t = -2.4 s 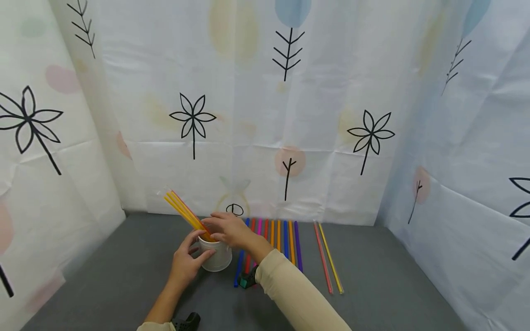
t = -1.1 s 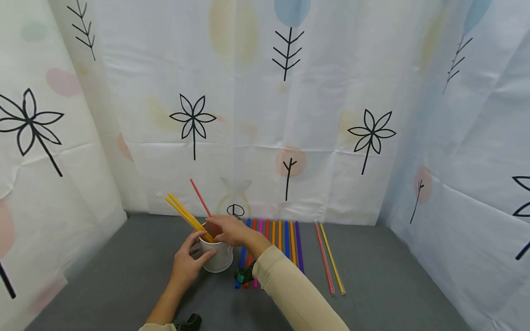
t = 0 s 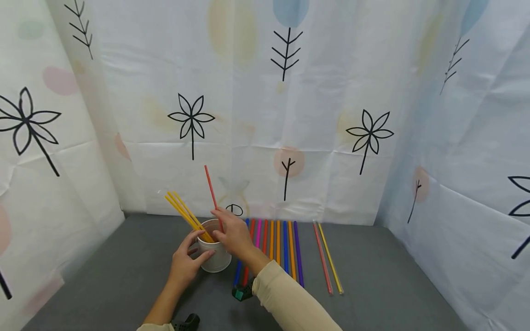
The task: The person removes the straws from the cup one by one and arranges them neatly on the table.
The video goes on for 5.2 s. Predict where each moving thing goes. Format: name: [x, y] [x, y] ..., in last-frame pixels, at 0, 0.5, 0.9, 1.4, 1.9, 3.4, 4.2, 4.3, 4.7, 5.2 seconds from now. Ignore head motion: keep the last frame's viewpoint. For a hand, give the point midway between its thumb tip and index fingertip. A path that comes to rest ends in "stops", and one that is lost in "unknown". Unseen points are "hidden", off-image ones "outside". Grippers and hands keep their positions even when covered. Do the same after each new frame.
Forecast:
thin red wrapped straw: [217, 209] [232, 194] [247, 181] [270, 183] [295, 197] [338, 254] stops
right hand: [211, 222] [224, 206] [238, 190] [262, 189] [289, 200] [334, 253] [336, 258] [335, 257] stops

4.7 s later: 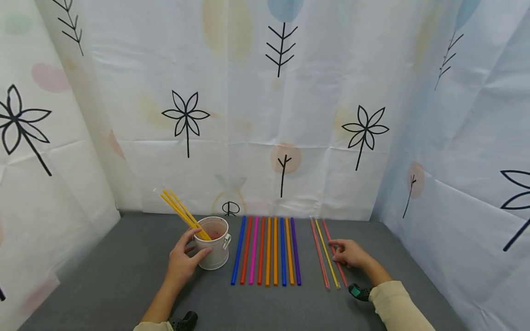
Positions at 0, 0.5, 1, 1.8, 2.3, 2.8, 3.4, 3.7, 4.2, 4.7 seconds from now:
right hand: [330, 251] [329, 250] [331, 249] [325, 231] [301, 223] [273, 228] [235, 231] [221, 229] [207, 226] [198, 230]

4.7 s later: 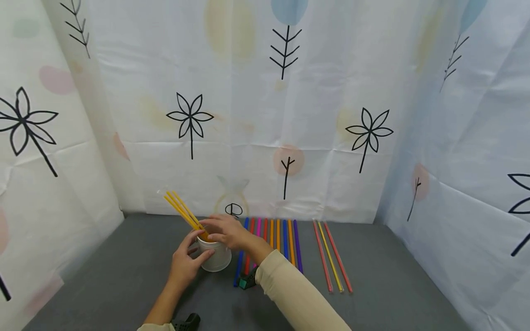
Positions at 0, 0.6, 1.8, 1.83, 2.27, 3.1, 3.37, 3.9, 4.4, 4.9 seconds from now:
thin yellow wrapped straw: [196, 221] [208, 219] [239, 191] [240, 191] [258, 186] [313, 192] [328, 202] [343, 226] [347, 249] [351, 258]
right hand: [202, 231] [202, 232] [232, 196] [233, 195] [252, 188] [309, 191] [325, 199] [339, 224] [343, 246] [344, 252]

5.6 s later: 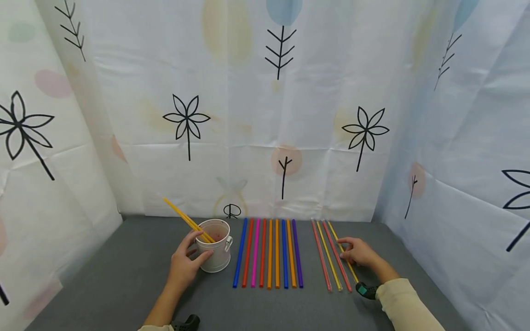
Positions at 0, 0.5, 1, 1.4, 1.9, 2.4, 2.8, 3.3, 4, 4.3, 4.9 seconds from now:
thin yellow wrapped straw: [192, 222] [192, 222] [192, 222] [192, 222] [192, 222] [192, 222] [192, 222] [192, 222] [209, 216] [215, 210] [246, 190]
right hand: [339, 250] [329, 236] [305, 225] [282, 217] [249, 219] [223, 224] [209, 227] [198, 234] [203, 229] [210, 223] [240, 194]

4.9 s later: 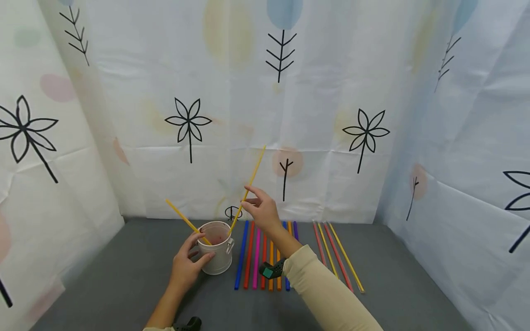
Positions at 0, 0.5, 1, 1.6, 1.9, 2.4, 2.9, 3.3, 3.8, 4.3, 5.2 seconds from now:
thin yellow wrapped straw: [247, 192] [277, 187] [311, 197] [332, 221] [340, 229] [348, 243] [355, 256] stops
right hand: [241, 196] [273, 186] [308, 197] [330, 218] [337, 224] [345, 237] [351, 250] [350, 252] [351, 248] [340, 231] [279, 222]

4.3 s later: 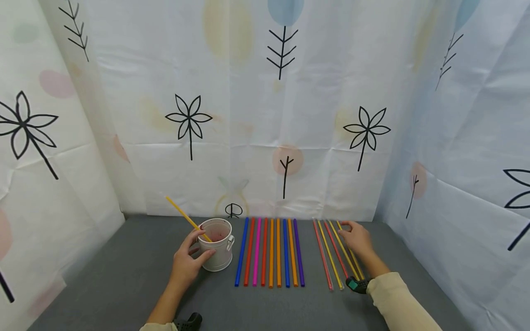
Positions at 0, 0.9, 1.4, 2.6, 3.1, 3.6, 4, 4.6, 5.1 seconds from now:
thin yellow wrapped straw: [193, 222] [193, 222] [193, 222] [193, 222] [207, 218] [219, 210] [236, 191] [270, 185] [310, 202]
right hand: [340, 229] [279, 220] [250, 219] [200, 232] [204, 231] [214, 219] [228, 200] [264, 188] [307, 200]

